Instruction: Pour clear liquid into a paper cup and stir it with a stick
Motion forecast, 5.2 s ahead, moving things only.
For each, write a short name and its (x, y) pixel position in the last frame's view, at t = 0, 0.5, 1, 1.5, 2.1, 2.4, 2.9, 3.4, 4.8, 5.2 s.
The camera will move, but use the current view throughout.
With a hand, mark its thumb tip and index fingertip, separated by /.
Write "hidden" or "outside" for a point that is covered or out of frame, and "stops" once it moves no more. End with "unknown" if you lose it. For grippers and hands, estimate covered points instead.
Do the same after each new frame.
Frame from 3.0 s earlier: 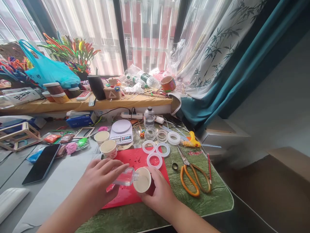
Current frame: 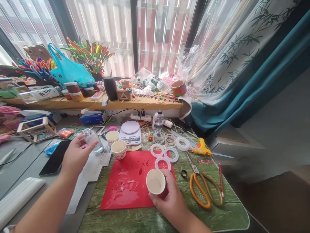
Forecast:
dark red paper cup: (156, 183) (156, 183) (157, 183) (164, 170) (151, 163) (144, 165) (140, 160) (136, 159) (140, 165) (141, 165)
white patterned paper cup with stir stick: (119, 150) (119, 150) (118, 149) (136, 162) (141, 176) (141, 175) (140, 176) (140, 174) stops
left hand: (100, 139)/(94, 136) (100, 140)/(85, 134) (123, 153)/(112, 141) (136, 169)/(137, 154) (139, 186)/(139, 165) (139, 186)/(140, 162) (138, 186)/(139, 161) (137, 185)/(139, 161) (137, 183)/(138, 163) (137, 183)/(137, 165)
right hand: (152, 194)/(156, 173) (152, 195)/(157, 172) (152, 195)/(157, 171) (159, 181)/(164, 157) (154, 169)/(144, 154) (150, 164)/(137, 158) (142, 169)/(132, 167) (139, 170)/(127, 170) (141, 164)/(136, 163) (144, 164)/(140, 164)

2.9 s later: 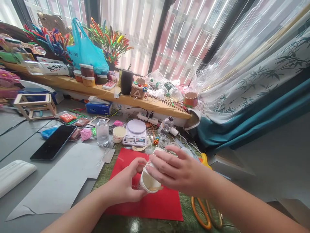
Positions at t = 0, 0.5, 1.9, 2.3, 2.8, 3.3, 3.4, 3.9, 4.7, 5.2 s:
dark red paper cup: (157, 166) (157, 166) (153, 170) stops
right hand: (159, 176)/(149, 172) (159, 177)/(147, 175) (157, 171)/(149, 168) stops

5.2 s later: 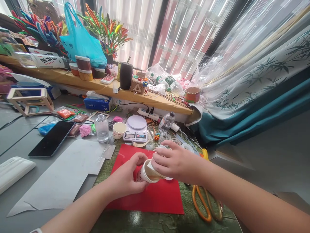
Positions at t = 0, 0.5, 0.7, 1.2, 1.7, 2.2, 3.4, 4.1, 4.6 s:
dark red paper cup: (156, 167) (155, 167) (157, 166) (171, 171) (166, 192) stops
white patterned paper cup with stir stick: (148, 173) (148, 173) (148, 172) (138, 153) (132, 148) stops
larger clear bottle with label: (167, 122) (167, 122) (167, 122) (167, 122) (167, 122) (167, 122) (173, 113) (150, 165) (144, 182)
black bottle cap: (172, 114) (172, 114) (172, 114) (172, 114) (172, 114) (172, 114) (183, 99) (170, 147) (168, 168)
left hand: (147, 183)/(149, 164) (147, 184)/(148, 165) (146, 183)/(148, 162) (137, 158)/(132, 143) (136, 153)/(127, 138) (131, 155)/(131, 161) (123, 149)/(123, 158) (154, 175)/(147, 150) (145, 195)/(143, 170)
right hand: (160, 166)/(153, 165) (160, 165)/(153, 164) (161, 164)/(152, 159) (164, 179)/(168, 160) (163, 214)/(173, 178) (179, 127)/(178, 124) (179, 102)/(181, 102) (173, 154)/(173, 150) (165, 179)/(170, 176)

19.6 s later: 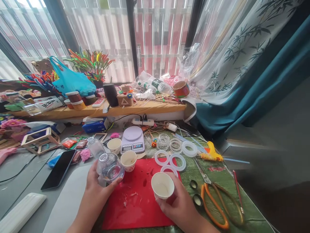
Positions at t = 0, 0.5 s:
larger clear bottle with label: (110, 169) (110, 163)
left hand: (117, 174)/(98, 160) (124, 175)/(127, 174)

